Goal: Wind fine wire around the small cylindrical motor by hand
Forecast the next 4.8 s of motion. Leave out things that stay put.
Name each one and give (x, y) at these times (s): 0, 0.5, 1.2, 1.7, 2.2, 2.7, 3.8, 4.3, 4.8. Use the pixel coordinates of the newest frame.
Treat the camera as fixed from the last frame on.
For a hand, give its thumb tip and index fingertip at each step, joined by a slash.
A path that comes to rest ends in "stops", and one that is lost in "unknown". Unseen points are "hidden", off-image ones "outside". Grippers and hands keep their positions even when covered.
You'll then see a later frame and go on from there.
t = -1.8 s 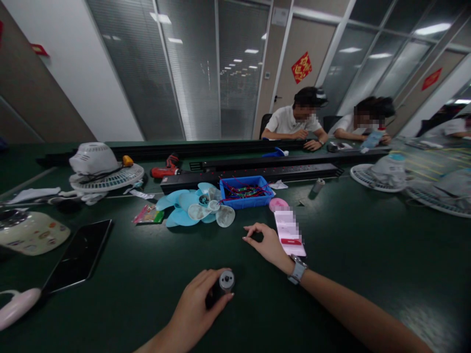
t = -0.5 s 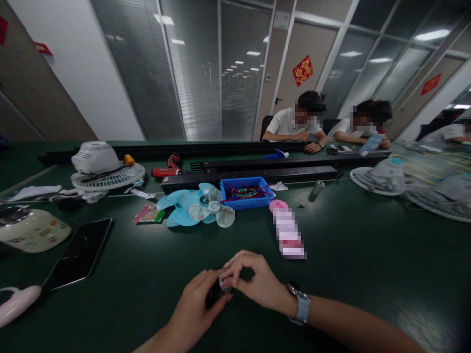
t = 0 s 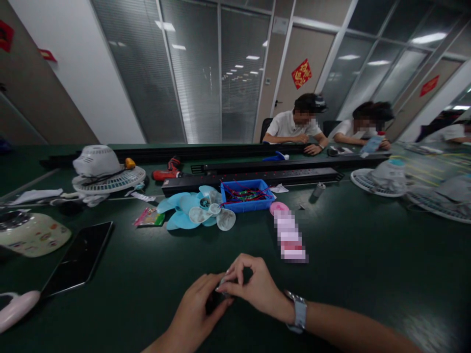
right hand: (218, 291)/(240, 287) (222, 291)/(236, 288) (234, 282)/(238, 300) (221, 289)/(230, 292) (222, 290)/(223, 292) (228, 282)/(233, 296) (227, 289)/(226, 294) (227, 282)/(229, 294) (229, 284)/(230, 295)

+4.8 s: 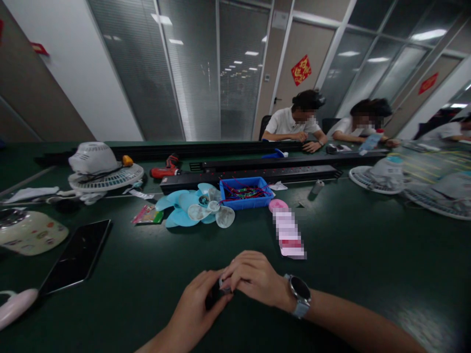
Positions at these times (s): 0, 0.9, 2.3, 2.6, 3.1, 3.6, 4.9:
right hand: (228, 280)/(230, 290) (227, 288)/(221, 285) (224, 293)/(225, 275) (225, 290)/(220, 278) (225, 279)/(224, 287) (244, 234)/(239, 234) (229, 281)/(223, 288)

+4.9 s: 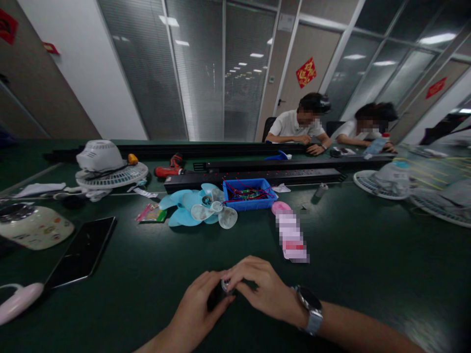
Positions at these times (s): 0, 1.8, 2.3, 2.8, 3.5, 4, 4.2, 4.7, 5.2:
right hand: (232, 282)/(226, 289) (224, 294)/(229, 283) unknown

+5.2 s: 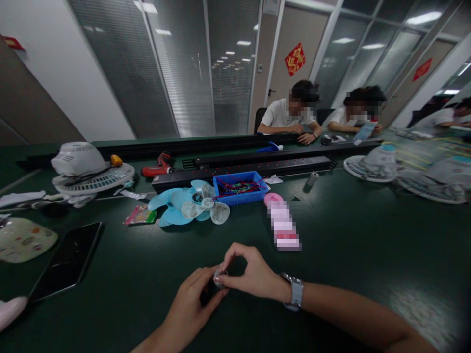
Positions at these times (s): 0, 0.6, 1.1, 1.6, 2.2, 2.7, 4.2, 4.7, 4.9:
right hand: (217, 282)/(223, 270) (220, 288)/(218, 279) (219, 277)/(223, 279) (219, 279)/(221, 279) (219, 281)/(221, 277) (232, 235)/(235, 234) (223, 277)/(220, 276) (223, 279)/(219, 282) (219, 279)/(221, 278)

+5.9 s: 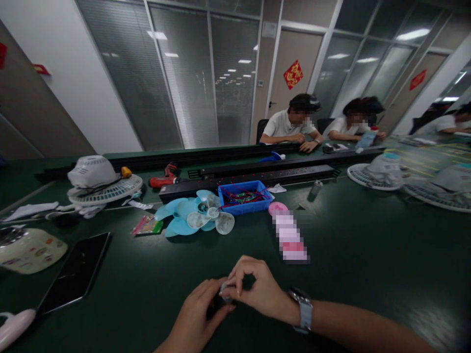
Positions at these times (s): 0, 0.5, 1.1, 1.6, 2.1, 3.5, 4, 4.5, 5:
right hand: (222, 295)/(237, 295) (227, 299)/(233, 299) (221, 293)/(239, 291) (225, 292)/(238, 295) (224, 294)/(230, 295) (222, 295)/(248, 290) (227, 293)/(245, 299) (223, 297)/(246, 284) (224, 293)/(244, 291)

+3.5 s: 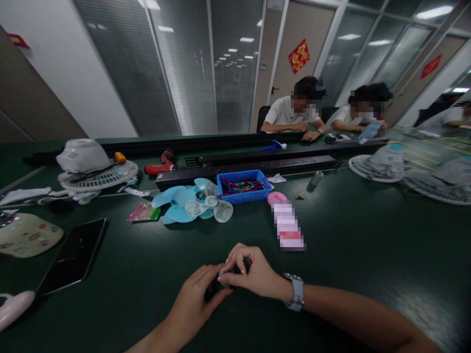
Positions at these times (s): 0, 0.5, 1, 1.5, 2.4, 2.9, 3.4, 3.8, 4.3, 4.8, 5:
right hand: (221, 280)/(246, 276) (225, 279)/(243, 284) (222, 283)/(245, 270) (223, 278)/(243, 277) (223, 282)/(243, 283) (223, 282)/(246, 281) (226, 279)/(243, 279) (229, 279)/(247, 287) (225, 280)/(248, 278) (229, 280)/(242, 282) (229, 281)/(239, 281)

